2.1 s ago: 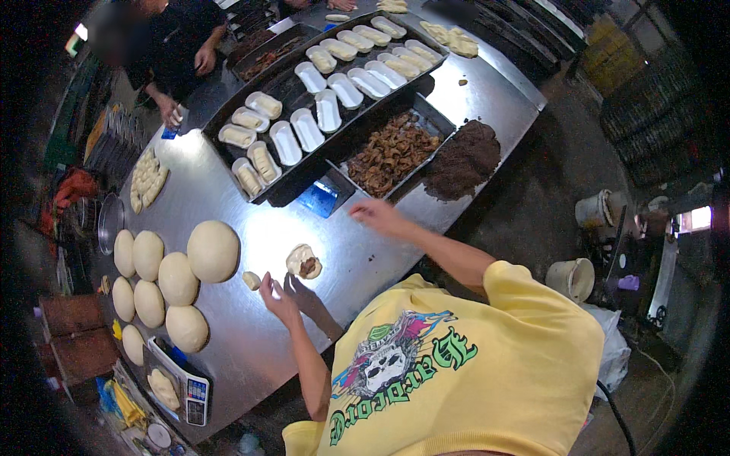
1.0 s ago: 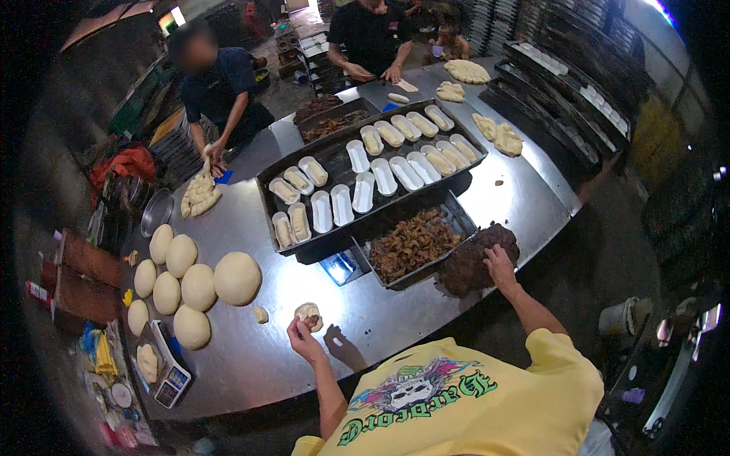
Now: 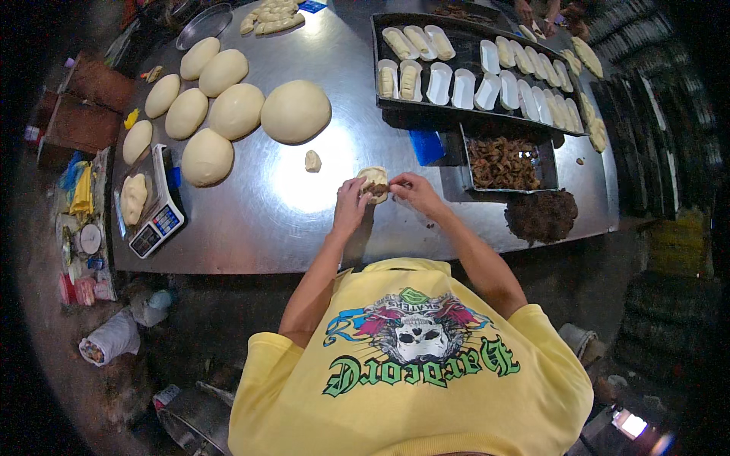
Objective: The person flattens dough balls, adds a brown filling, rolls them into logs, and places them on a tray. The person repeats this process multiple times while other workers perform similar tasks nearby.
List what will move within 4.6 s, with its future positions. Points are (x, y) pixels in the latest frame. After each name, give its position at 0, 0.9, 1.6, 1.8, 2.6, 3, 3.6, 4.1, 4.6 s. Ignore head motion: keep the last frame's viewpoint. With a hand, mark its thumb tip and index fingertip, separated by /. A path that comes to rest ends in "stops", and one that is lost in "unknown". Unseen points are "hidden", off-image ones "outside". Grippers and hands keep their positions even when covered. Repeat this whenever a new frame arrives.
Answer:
left hand: (368, 195)/(365, 179) (375, 200)/(375, 185) (376, 207)/(374, 185) (367, 192)/(363, 172) (367, 172)/(351, 150) (356, 177)/(347, 156) (377, 205)/(373, 187) (379, 200)/(370, 187) (369, 190)/(357, 172)
right hand: (392, 188)/(390, 185) (383, 193)/(380, 188) (384, 205)/(380, 186) (386, 188)/(383, 176) (378, 168)/(388, 153) (375, 168)/(383, 152) (383, 204)/(377, 187) (380, 195)/(375, 187) (375, 186)/(385, 179)

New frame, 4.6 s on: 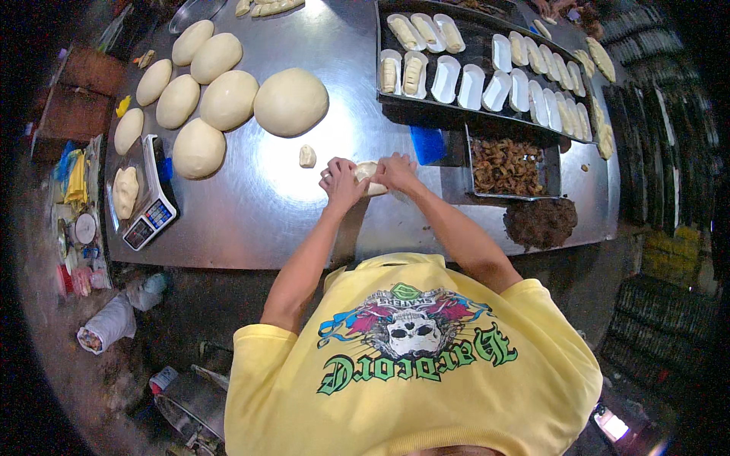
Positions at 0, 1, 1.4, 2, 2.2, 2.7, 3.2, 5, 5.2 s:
left hand: (365, 184)/(353, 165) (364, 176)/(353, 152) (361, 160)/(349, 140) (353, 167)/(346, 146) (357, 163)/(349, 142) (345, 166)/(346, 156) (366, 177)/(356, 164) (369, 181)/(366, 177) (368, 171)/(358, 158)
right hand: (371, 180)/(382, 173) (377, 176)/(386, 155) (375, 155)/(386, 144) (383, 163)/(392, 150) (379, 161)/(389, 147) (381, 167)/(384, 154) (373, 176)/(381, 172) (376, 182)/(379, 173) (376, 170)/(388, 160)

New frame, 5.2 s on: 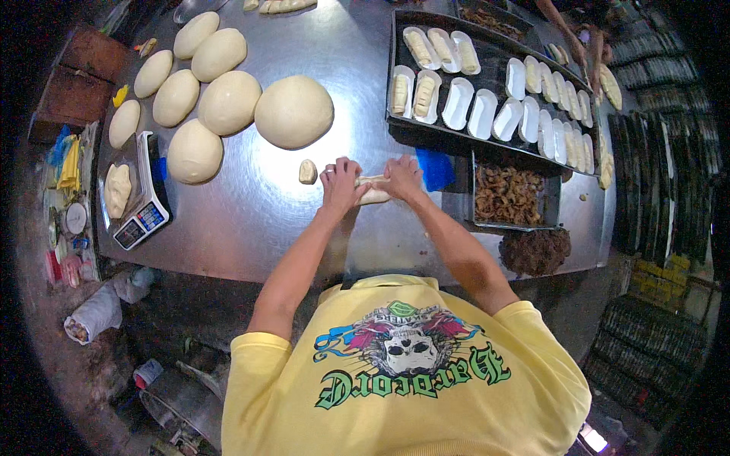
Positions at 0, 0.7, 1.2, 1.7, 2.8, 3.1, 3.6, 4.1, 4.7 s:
dough piece with brown filling: (372, 190) (369, 188) (373, 188) (367, 184) (374, 177) (371, 169) (376, 173) (367, 172) (363, 173)
blue plastic dough scraper: (436, 169) (436, 169) (436, 169) (436, 169) (436, 169) (436, 169) (422, 170) (385, 160) (354, 168)
left hand: (368, 186)/(359, 171) (360, 175)/(354, 155) (363, 189)/(361, 178) (357, 172)/(349, 167) (373, 170)/(366, 166) (372, 166)/(365, 162) (376, 185)/(375, 165) (364, 181)/(360, 157) (349, 186)/(327, 157)
right hand: (376, 185)/(389, 175) (372, 172)/(387, 159) (379, 190)/(378, 178) (377, 171)/(382, 168) (381, 172)/(384, 168) (387, 159)/(394, 150) (418, 169)/(442, 149) (387, 170)/(402, 140) (360, 180)/(370, 146)

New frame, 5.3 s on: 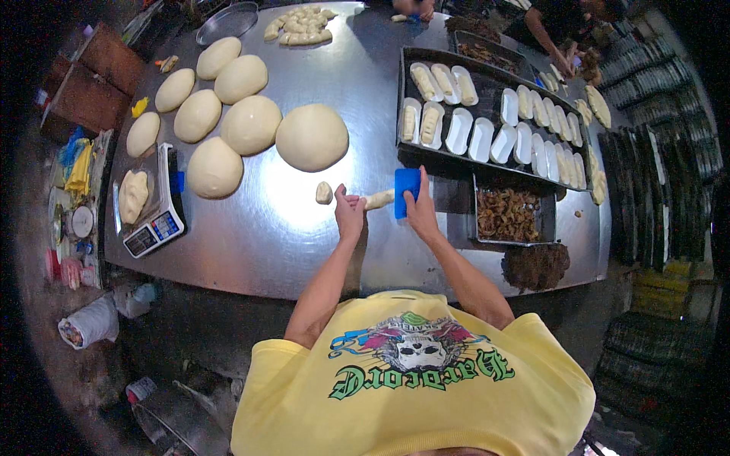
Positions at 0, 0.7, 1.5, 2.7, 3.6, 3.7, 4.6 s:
dough piece with brown filling: (378, 199) (370, 201) (367, 202) (460, 131) stops
small dough piece: (324, 193) (324, 193) (324, 193) (335, 215) (456, 247) (458, 249) (412, 250)
blue plastic dough scraper: (406, 192) (383, 190) (431, 193) stops
left hand: (362, 199)/(342, 185) (360, 205)/(347, 186) (321, 230)/(323, 223) (329, 211)/(332, 208) (450, 233)/(446, 235) (456, 234)/(449, 234) (376, 236)/(402, 226)
right hand: (407, 194)/(425, 167) (388, 203)/(397, 172) (372, 211)/(367, 199) (431, 228)/(428, 224) (457, 257)/(455, 242) (461, 256)/(457, 242) (423, 253)/(419, 242)

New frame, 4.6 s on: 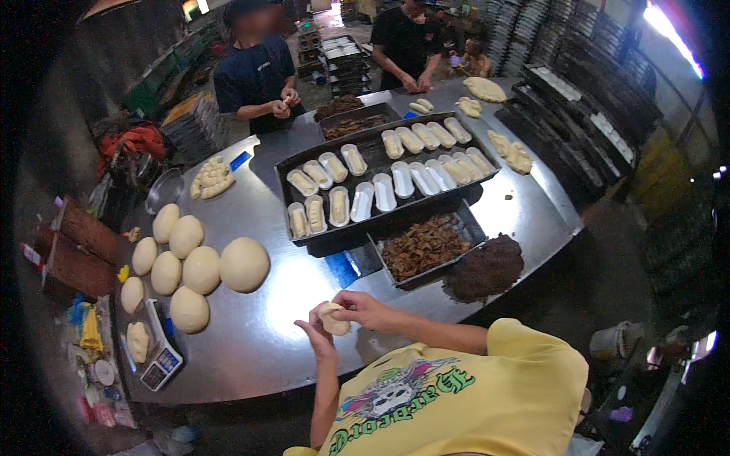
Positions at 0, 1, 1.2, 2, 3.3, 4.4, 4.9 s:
small dough piece: (334, 318) (305, 289) (308, 312) stops
left hand: (296, 318)/(321, 303) (247, 322)/(253, 316) (296, 327)/(291, 316) (314, 317)/(302, 301) (335, 324)/(335, 317) (358, 293)/(359, 288) (368, 294)/(370, 289)
right hand: (334, 316)/(331, 309) (308, 305)/(305, 297) (340, 336)/(338, 330) (318, 309)/(313, 292) (444, 242)/(445, 238) (444, 222)/(447, 216) (416, 239)/(422, 232)

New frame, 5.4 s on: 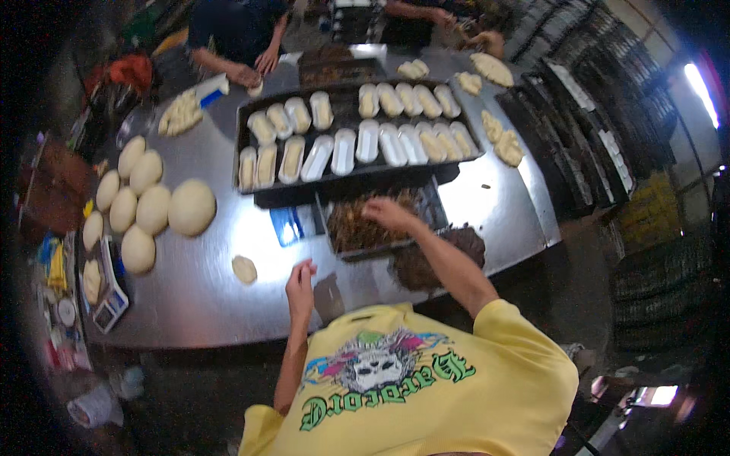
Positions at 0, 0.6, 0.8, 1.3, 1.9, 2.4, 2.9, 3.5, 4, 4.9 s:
left hand: (306, 267)/(309, 261) (264, 323)/(268, 317) (244, 328)/(249, 322) (230, 302)/(234, 298) (231, 295)/(236, 292) (246, 294)/(246, 286) (253, 282)/(248, 271) (253, 285)/(241, 270) (251, 283)/(245, 273) (286, 286)/(288, 279)
right hand: (363, 211)/(366, 211) (365, 202)/(364, 202) (361, 205)/(364, 200) (352, 214)/(362, 211) (373, 200)/(385, 197) (260, 274)/(263, 267) (271, 258)/(272, 262) (252, 278)/(250, 275) (253, 271)/(250, 266) (441, 246)/(445, 234)

